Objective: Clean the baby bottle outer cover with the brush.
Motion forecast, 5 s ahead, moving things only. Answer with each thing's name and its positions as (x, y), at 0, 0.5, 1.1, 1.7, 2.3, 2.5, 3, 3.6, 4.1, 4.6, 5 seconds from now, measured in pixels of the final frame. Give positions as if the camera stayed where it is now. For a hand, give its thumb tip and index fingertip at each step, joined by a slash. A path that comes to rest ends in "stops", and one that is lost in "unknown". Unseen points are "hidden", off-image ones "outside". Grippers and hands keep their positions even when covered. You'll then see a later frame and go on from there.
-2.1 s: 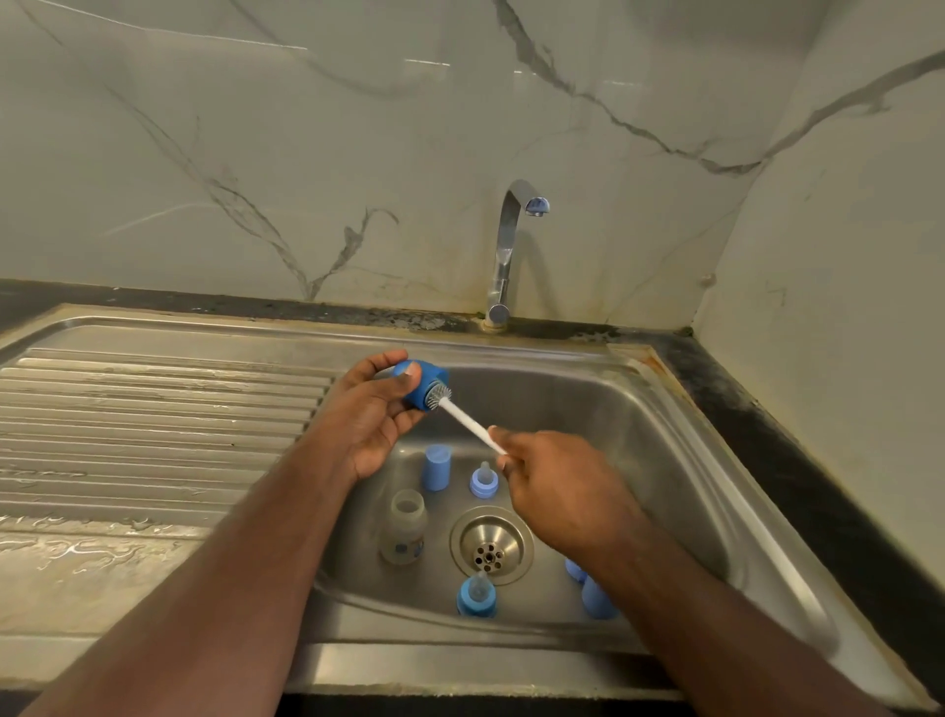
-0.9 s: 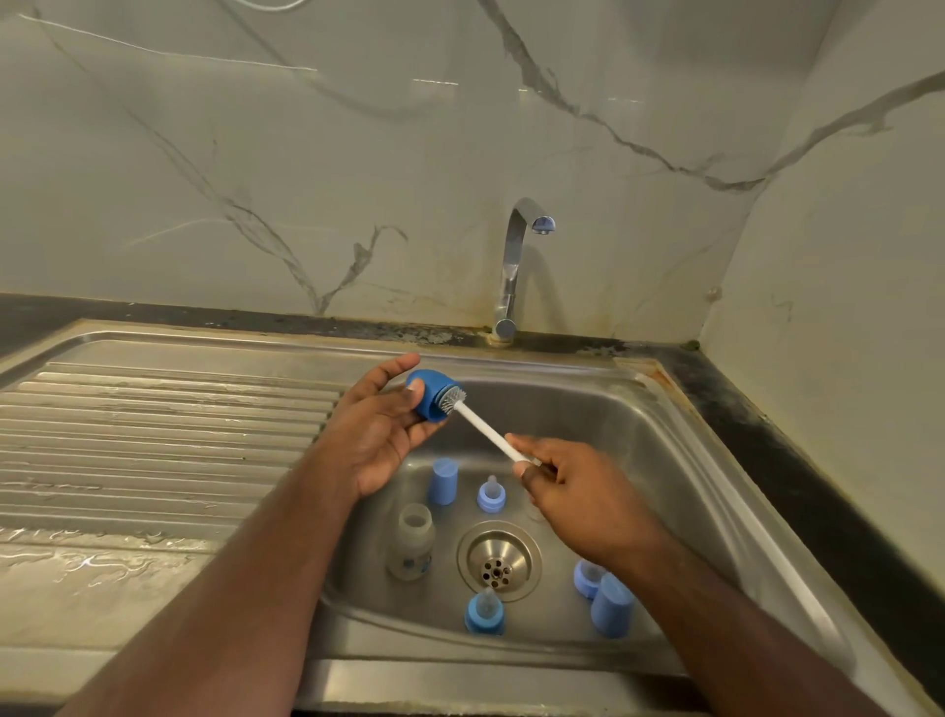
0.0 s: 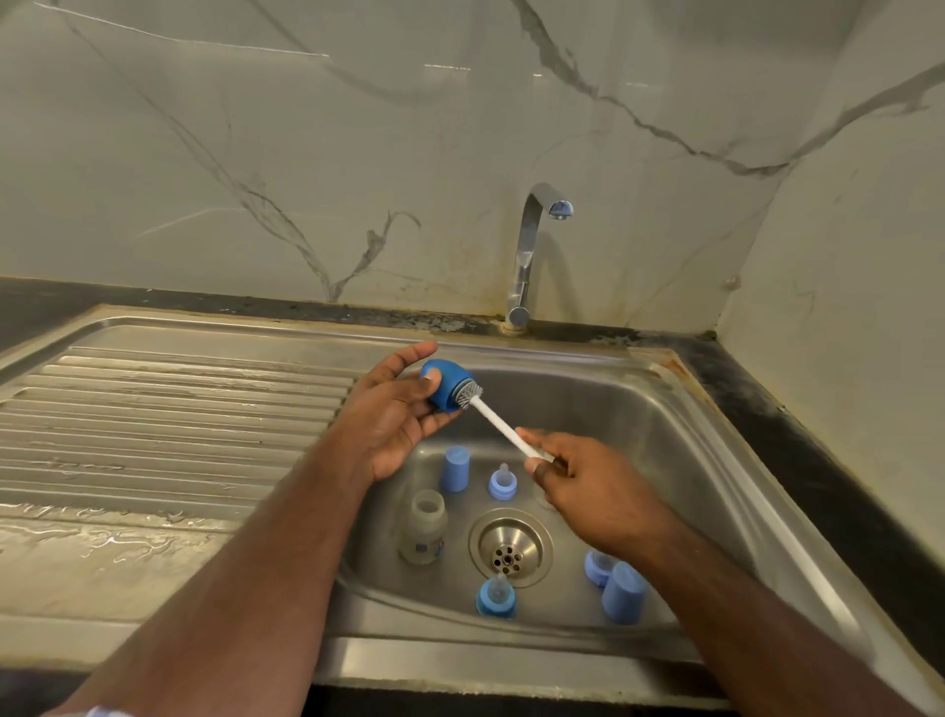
dark blue bottle cover: (446, 383) (431, 384) (455, 388) (448, 392) (435, 378) (456, 374) (441, 372) (436, 372) (430, 361) (437, 373) (433, 371)
white bottle brush with grey bristles: (502, 427) (513, 400) (512, 396) (512, 400) (497, 404) (522, 392) (510, 394) (497, 397) stops
left hand: (440, 381)/(438, 352) (422, 371)/(420, 359) (443, 378)/(448, 363) (447, 365)/(450, 367) (451, 382)/(439, 353) (455, 381)/(447, 361) (433, 362)/(441, 358) (425, 351)/(442, 364) stops
right hand: (526, 455)/(508, 424) (542, 438)/(524, 407) (537, 426)/(524, 389) (537, 428)/(527, 392) (533, 433)/(517, 397) (543, 422)/(535, 382) (537, 428)/(527, 391) (525, 430)/(516, 390) stops

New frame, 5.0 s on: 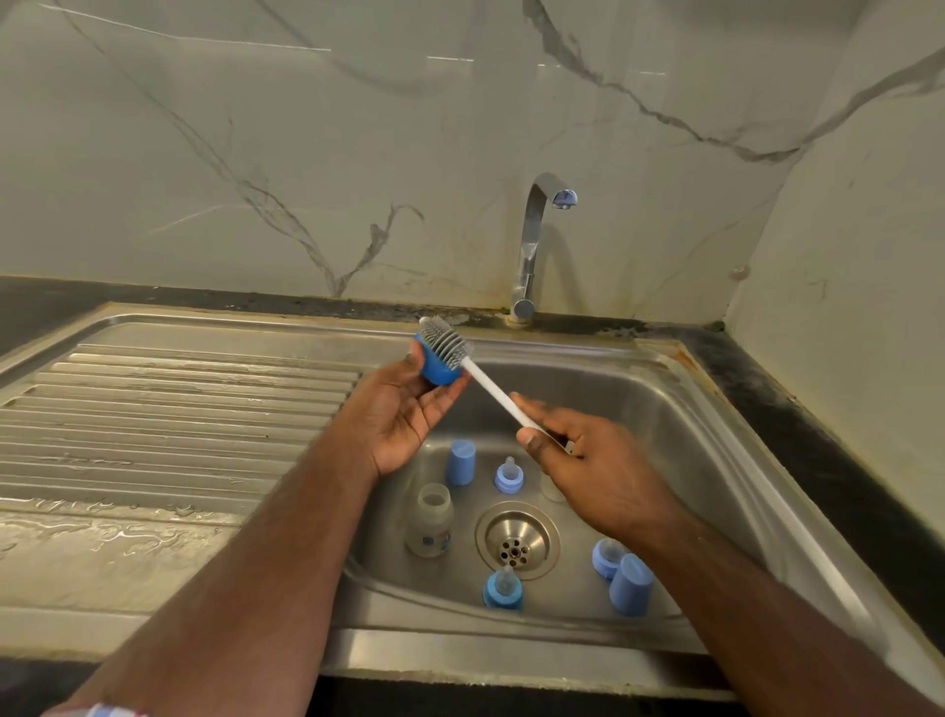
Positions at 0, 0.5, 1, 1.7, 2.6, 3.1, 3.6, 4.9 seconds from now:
dark blue bottle cover: (437, 364) (440, 353) (443, 352) (443, 352) (434, 360) (436, 346) (436, 357) (461, 367)
white bottle brush with grey bristles: (495, 392) (514, 378) (515, 376) (522, 380) (496, 385) (520, 380) (506, 382) (523, 384)
left hand: (425, 346)/(447, 351) (419, 345)/(445, 350) (421, 345)/(452, 353) (432, 341)/(448, 350) (421, 343)/(451, 348) (417, 339)/(448, 349) (423, 367)/(446, 350) (449, 368)/(457, 345)
right hand: (532, 427)/(520, 384) (542, 415)/(536, 370) (537, 413)/(530, 370) (542, 414)/(536, 372) (532, 424)/(526, 377) (543, 414)/(538, 370) (538, 418)/(531, 377) (546, 412)/(540, 373)

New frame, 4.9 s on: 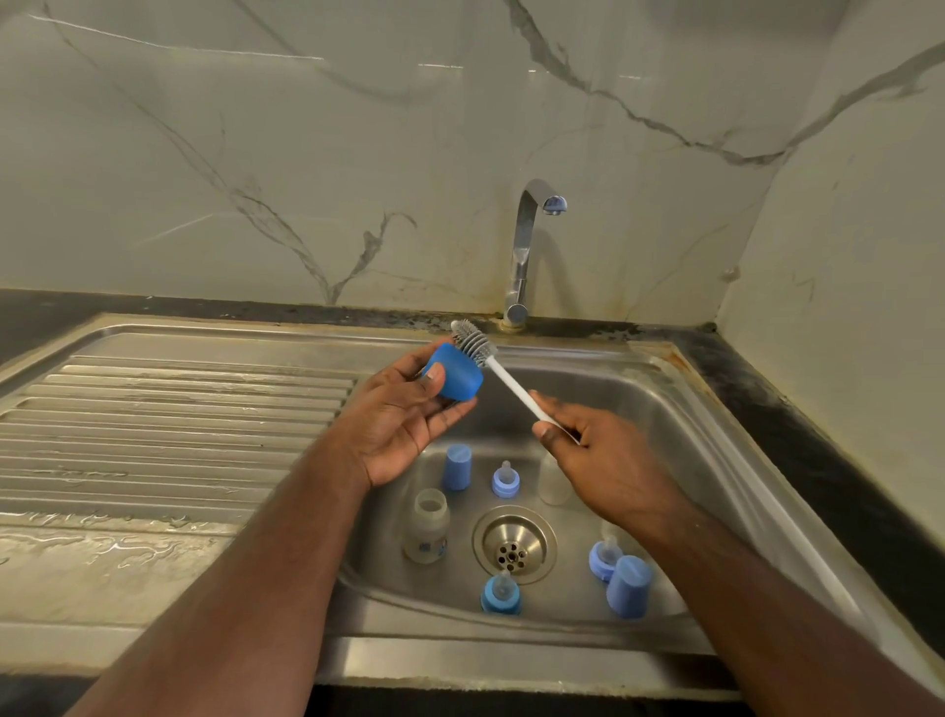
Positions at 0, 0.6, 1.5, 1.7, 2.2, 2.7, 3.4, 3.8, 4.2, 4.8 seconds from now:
dark blue bottle cover: (455, 373) (437, 371) (440, 362) (441, 358) (434, 362) (435, 369) (421, 367) (413, 374) (430, 381) (440, 382)
white bottle brush with grey bristles: (517, 389) (513, 387) (512, 385) (519, 378) (509, 387) (509, 394) (532, 380) (511, 402) (495, 411) (493, 431)
left hand: (443, 373)/(450, 351) (429, 366)/(434, 348) (421, 349)/(439, 348) (422, 346)/(440, 348) (423, 348)/(429, 336) (426, 368)/(444, 340) (428, 366)/(427, 357) (411, 348)/(419, 367) (428, 352)/(432, 374) (428, 372)/(435, 365)
right hand: (539, 415)/(533, 377) (543, 421)/(529, 386) (537, 420)/(526, 383) (545, 414)/(535, 378) (537, 421)/(524, 388) (530, 424)/(519, 392) (562, 408)/(548, 378) (544, 426)/(528, 389) (529, 434)/(506, 398) (524, 451)/(500, 425)

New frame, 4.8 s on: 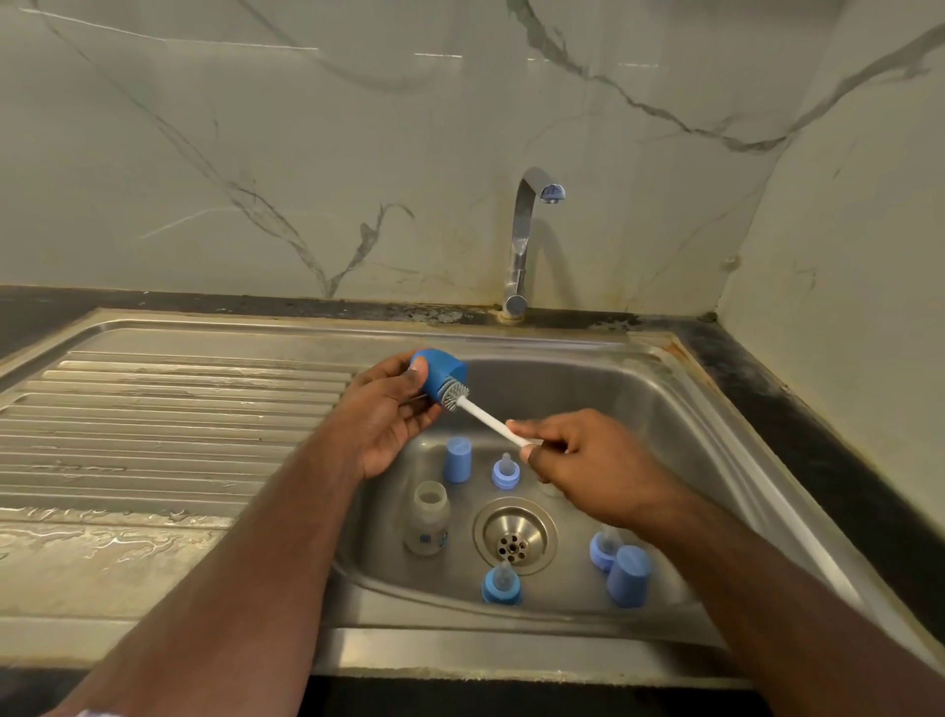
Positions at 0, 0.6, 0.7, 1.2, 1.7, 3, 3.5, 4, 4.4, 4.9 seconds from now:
white bottle brush with grey bristles: (492, 423) (496, 416) (504, 410) (498, 408) (503, 417) (503, 407) (511, 409) (504, 421) (500, 407) (498, 401)
left hand: (426, 364)/(433, 358) (430, 371)/(439, 346) (434, 378)/(440, 344) (436, 370)/(435, 351) (439, 382)/(441, 356) (441, 369)/(444, 377) (441, 381)/(453, 374) (442, 381)/(452, 366) (428, 362)/(445, 356) (434, 363)/(447, 367)
right hand: (523, 442)/(499, 416) (527, 437)/(507, 410) (532, 426)/(513, 397) (533, 433)/(513, 404) (536, 433)/(516, 405) (535, 427)/(516, 386) (542, 425)/(524, 392) (532, 440)/(512, 412) (535, 438)/(514, 412) (529, 426)/(510, 383)

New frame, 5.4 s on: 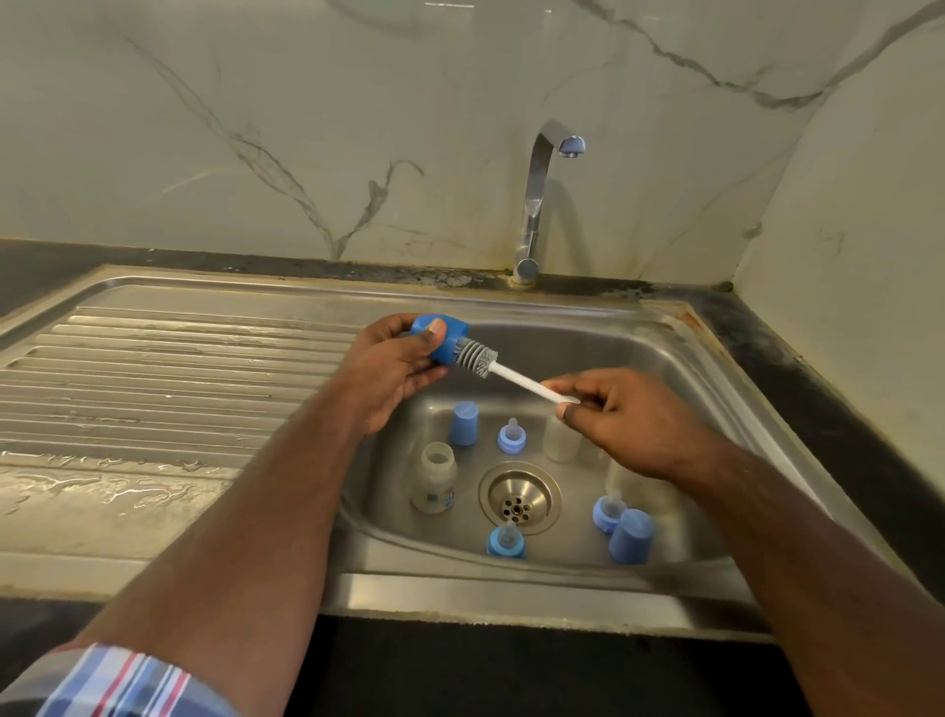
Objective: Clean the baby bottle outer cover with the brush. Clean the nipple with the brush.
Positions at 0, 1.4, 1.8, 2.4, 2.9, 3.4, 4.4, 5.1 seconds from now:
dark blue bottle cover: (440, 337) (455, 529) (446, 529) stops
white bottle brush with grey bristles: (523, 381) (541, 404) (538, 405) (537, 404) (568, 339) (518, 368) (529, 355) (535, 352)
clear nipple with bright blue ring: (506, 541) (506, 541) (506, 541) (505, 540) (473, 383) (450, 353) (463, 339) (477, 341)
left hand: (440, 324)/(440, 326) (430, 526)/(466, 530) (470, 496)/(485, 493) (490, 525)/(512, 524) (461, 366)/(463, 352) (447, 327)/(469, 341) (464, 336)/(459, 315) (468, 336)/(472, 325)
right hand: (557, 404)/(536, 381) (564, 430)/(560, 418) (564, 432)/(559, 422) (563, 433)/(558, 425) (589, 366)/(583, 356) (548, 395)/(533, 360) (556, 378)/(547, 346) (562, 374)/(552, 342)

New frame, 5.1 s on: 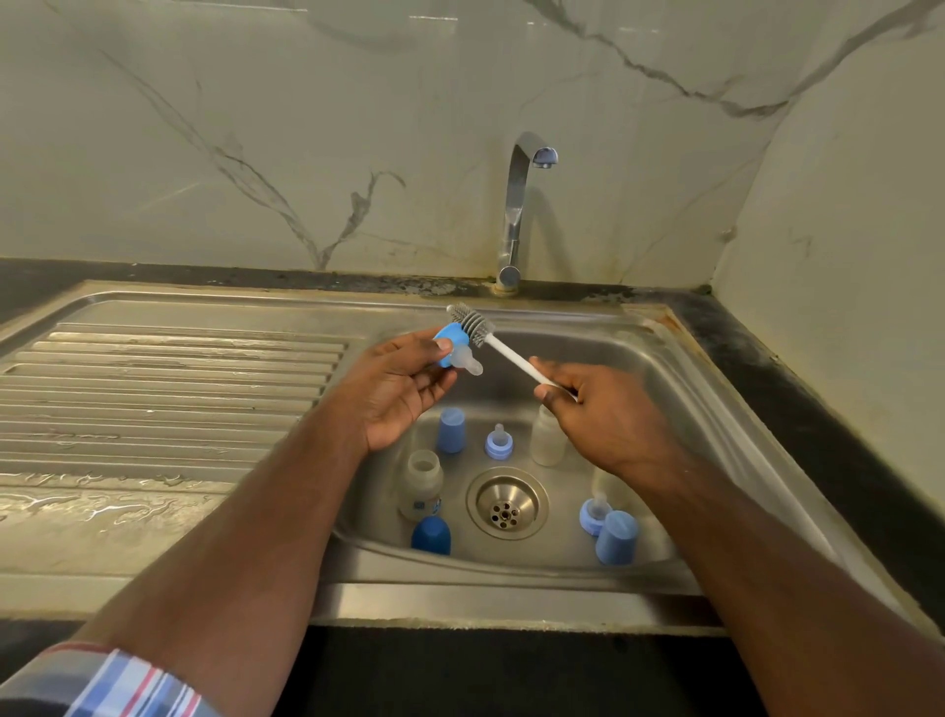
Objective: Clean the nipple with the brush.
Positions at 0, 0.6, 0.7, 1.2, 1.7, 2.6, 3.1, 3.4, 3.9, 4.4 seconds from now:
clear nipple with bright blue ring: (456, 349) (439, 347) (437, 347) (441, 347) (440, 355) (453, 345) (437, 340) stops
left hand: (448, 344)/(452, 333) (437, 338)/(448, 326) (437, 332)/(451, 323) (437, 341)/(450, 324) (433, 355)/(447, 325) (451, 370)/(451, 326) (445, 357)/(434, 323) (443, 346)/(444, 333) (432, 321)/(443, 338) (444, 335)/(442, 332)
right hand: (541, 379)/(532, 348) (529, 386)/(520, 352) (529, 385)/(521, 351) (531, 386)/(522, 352) (526, 394)/(516, 360) (548, 379)/(538, 358) (533, 382)/(524, 359) (532, 377)/(523, 353) (534, 376)/(524, 350) (548, 368)/(541, 342)

